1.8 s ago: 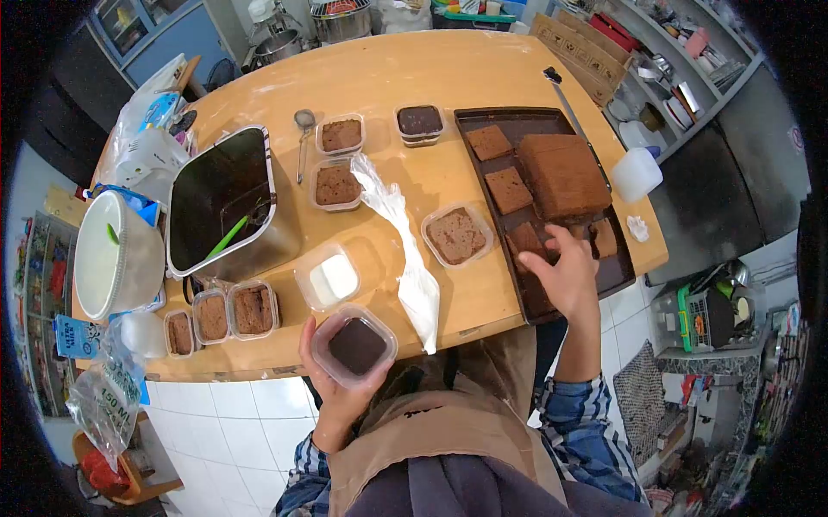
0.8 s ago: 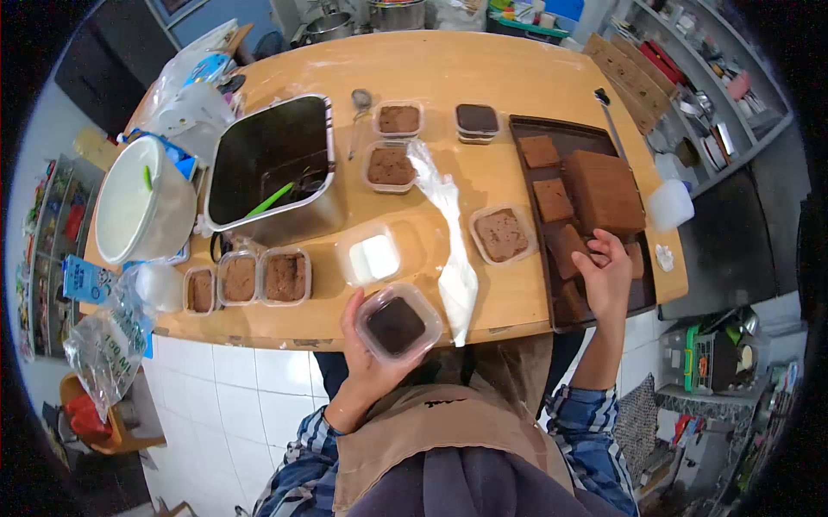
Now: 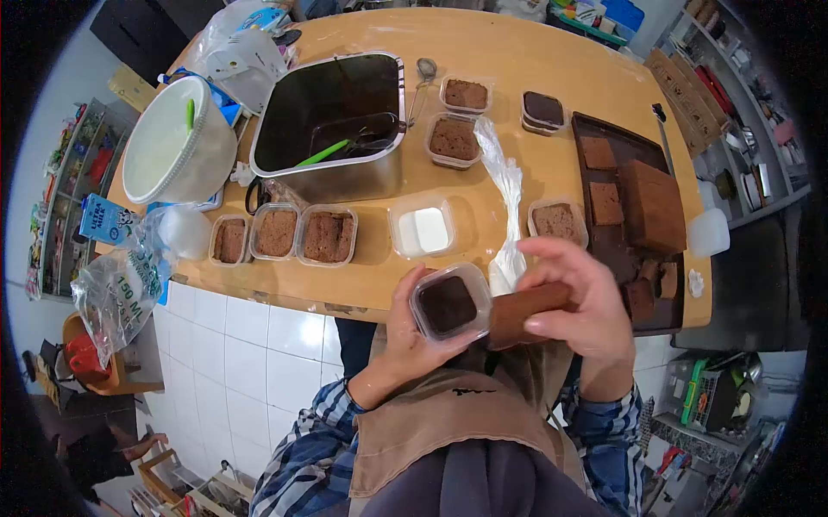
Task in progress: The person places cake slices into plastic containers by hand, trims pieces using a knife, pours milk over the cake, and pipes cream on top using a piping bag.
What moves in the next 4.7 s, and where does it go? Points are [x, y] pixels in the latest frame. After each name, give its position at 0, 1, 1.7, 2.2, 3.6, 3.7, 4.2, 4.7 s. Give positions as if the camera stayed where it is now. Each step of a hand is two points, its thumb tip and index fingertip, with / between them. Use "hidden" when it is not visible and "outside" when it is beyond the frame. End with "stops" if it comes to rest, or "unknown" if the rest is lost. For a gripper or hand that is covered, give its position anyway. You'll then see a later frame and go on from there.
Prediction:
square chocolate cake slice: [528, 314] [463, 314] [453, 315] [453, 317] [445, 315] [445, 316] [451, 314] [453, 313]
left hand: [478, 336]/[423, 265] [476, 341]/[424, 270] [477, 336]/[434, 283] [477, 335]/[436, 290] stops
right hand: [529, 327]/[524, 244] [469, 314]/[458, 279] [467, 297]/[448, 283] [469, 298]/[447, 286] [464, 317]/[452, 289] [464, 319]/[447, 287] [473, 323]/[449, 290] [478, 335]/[460, 298]

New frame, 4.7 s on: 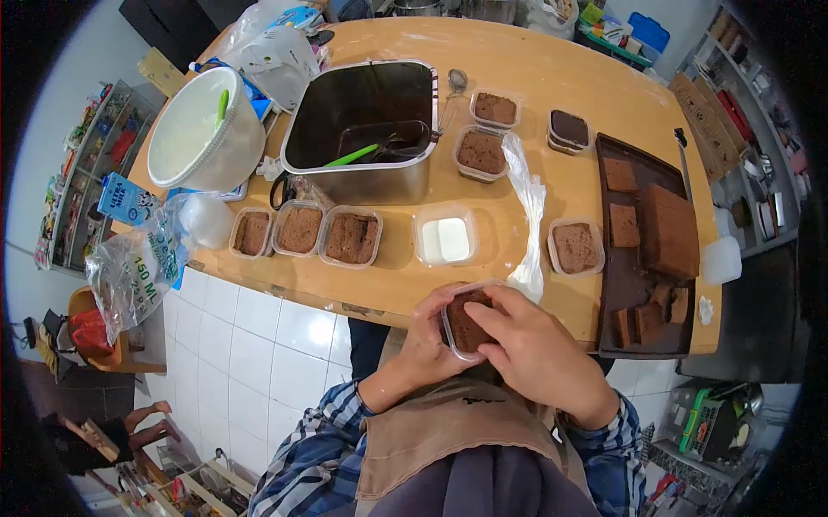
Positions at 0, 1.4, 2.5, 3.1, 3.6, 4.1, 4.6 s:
clear plastic container with dark chocolate base: [474, 322] [476, 333] [479, 341] [486, 349] [481, 341] [481, 340] [472, 318]
square chocolate cake slice: [471, 322] [473, 334] [474, 343] [481, 350] [479, 336] [479, 334] [467, 317]
left hand: [495, 347]/[460, 297] [499, 362]/[466, 303] [499, 371]/[474, 305] [500, 384]/[474, 310] [499, 377]/[477, 304] [497, 376]/[476, 306] [497, 340]/[446, 290]
right hand: [493, 345]/[479, 308] [487, 333]/[474, 316] [477, 329]/[470, 316] [479, 323]/[485, 304] [480, 359]/[478, 294] [479, 357]/[475, 292] [522, 325]/[523, 300]

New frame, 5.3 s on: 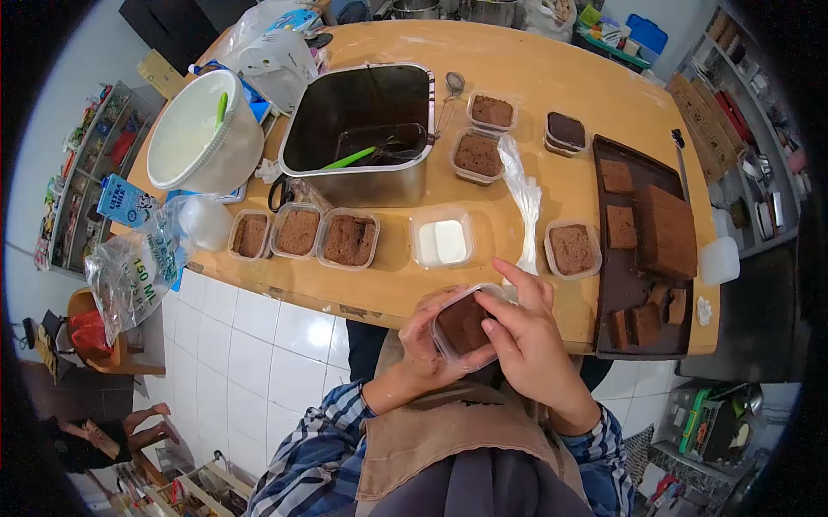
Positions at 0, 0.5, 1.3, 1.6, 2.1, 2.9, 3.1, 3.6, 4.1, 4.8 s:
clear plastic container with dark chocolate base: [468, 327] [474, 331] [478, 330] [480, 330] [482, 344] [474, 329] [477, 327] [479, 322] [473, 320] [473, 329]
square chocolate cake slice: [464, 326] [473, 331] [473, 327] [476, 328] [479, 339] [467, 325] [471, 325] [472, 321] [466, 319] [464, 327]
left hand: [497, 343]/[441, 310] [502, 361]/[450, 311] [501, 361]/[448, 301] [502, 363]/[451, 302] [441, 301]/[498, 304] [430, 301]/[481, 292] [427, 299]/[479, 292] [433, 296]/[478, 286] [428, 291]/[481, 281] [430, 299]/[477, 290]
right hand: [489, 328]/[484, 301] [487, 337]/[470, 326] [527, 317]/[522, 300] [515, 314]/[520, 295] [512, 313]/[506, 289] [498, 359]/[493, 326] [497, 360]/[496, 328] [493, 358]/[494, 321] [485, 359]/[490, 302] [470, 366]/[477, 306]

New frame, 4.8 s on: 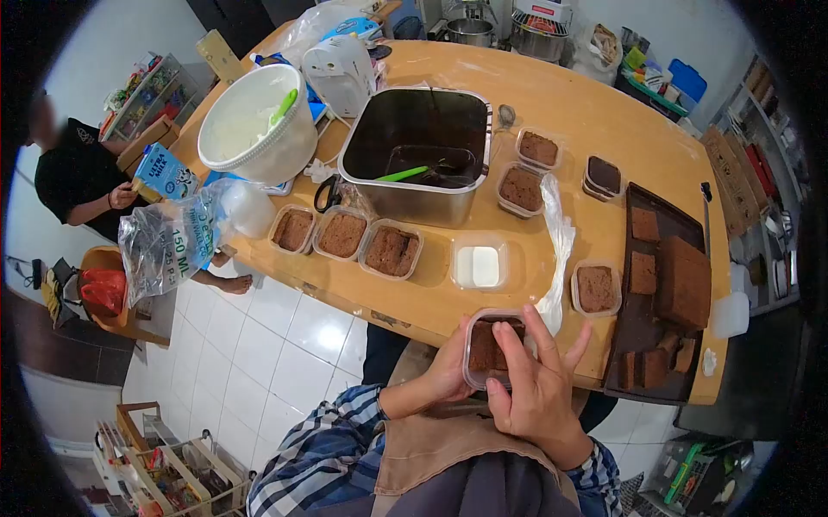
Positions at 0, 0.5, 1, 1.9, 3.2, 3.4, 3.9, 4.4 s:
clear plastic container with dark chocolate base: [499, 349] [500, 352] [496, 351] [491, 347] [597, 355] [597, 344] stops
square chocolate cake slice: [492, 346] [492, 351] [493, 348] [490, 346] [593, 351] [593, 344] stops
small chocolate cake offcut: [629, 370] [629, 370] [629, 370] [629, 370] [657, 366] [658, 366] [623, 351] [564, 317]
long serrated knife with black handle: [708, 230] [708, 230] [708, 230] [708, 230] [708, 230] [708, 230] [708, 230] [714, 251]
left hand: [464, 317]/[506, 315] [471, 316]/[513, 314] [473, 314]/[509, 316] [440, 312]/[506, 318] [601, 344]/[596, 322] [599, 347]/[596, 321] [604, 372]/[612, 334] [559, 317]/[577, 310]
right hand: [492, 383]/[508, 328] [487, 381]/[492, 324] [496, 403]/[486, 356] [638, 381]/[652, 368] [651, 382]/[664, 373] [651, 381]/[664, 373] [631, 373]/[655, 357] [716, 279]/[715, 282]

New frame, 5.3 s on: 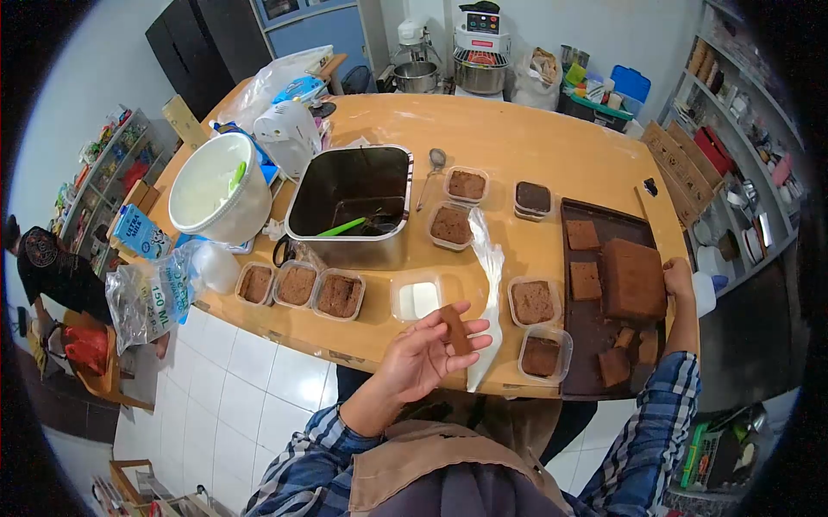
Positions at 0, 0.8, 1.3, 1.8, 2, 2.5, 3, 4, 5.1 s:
small chocolate cake offcut: [455, 330] [446, 323] [420, 312] [421, 313] [418, 314] [417, 315] [418, 317] [440, 334] [459, 351]
long serrated knife with black handle: [653, 239] [739, 241] [447, 321] [454, 325] [443, 334] [442, 338] [439, 334] [438, 329] [453, 331]
left hand: [442, 322]/[467, 305] [442, 321]/[463, 305] [423, 318]/[443, 299] [422, 321]/[442, 301] [423, 321]/[440, 302] [422, 320]/[440, 300] [424, 323]/[438, 308] [418, 308]/[452, 312] [444, 332]/[479, 330]
right hand: [667, 271]/[665, 271] [692, 325]/[697, 302] [493, 410]/[488, 391] [487, 408]/[498, 383] [489, 409]/[495, 381] [490, 412]/[496, 384] [493, 414]/[496, 385] [491, 405]/[495, 377] [492, 406]/[498, 377]

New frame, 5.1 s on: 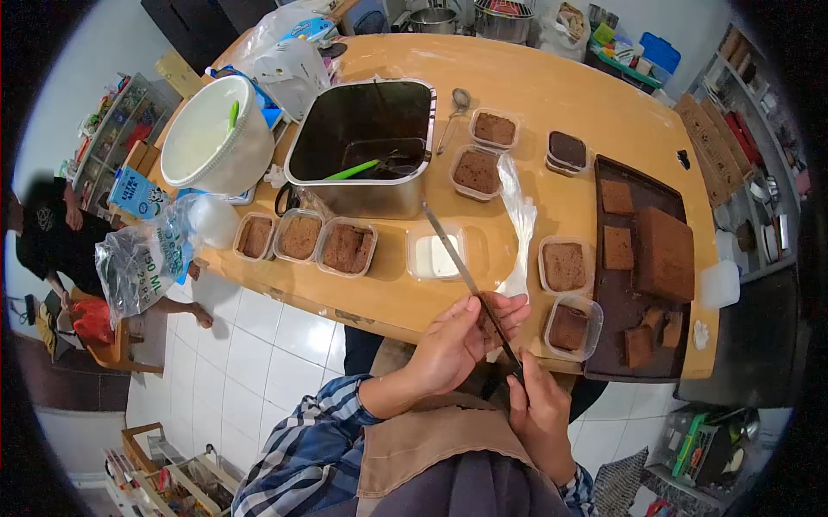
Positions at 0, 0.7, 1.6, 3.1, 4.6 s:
small chocolate cake offcut: [485, 321] [488, 322] [471, 318] [515, 340] [504, 341]
long serrated knife with black handle: [476, 295] [510, 288] [621, 282] [626, 292] [626, 292]
thin chocolate cake strip: hidden [503, 316] [493, 309] [665, 345] [578, 330]
left hand: [469, 298]/[509, 298] [485, 301]/[507, 293] [481, 302]/[501, 288] [507, 307]/[542, 315] [493, 308]/[531, 313]
right hand: [515, 384]/[524, 352] [526, 388]/[537, 356] [630, 351]/[649, 331] [652, 334]/[667, 323] [581, 333]/[586, 324]

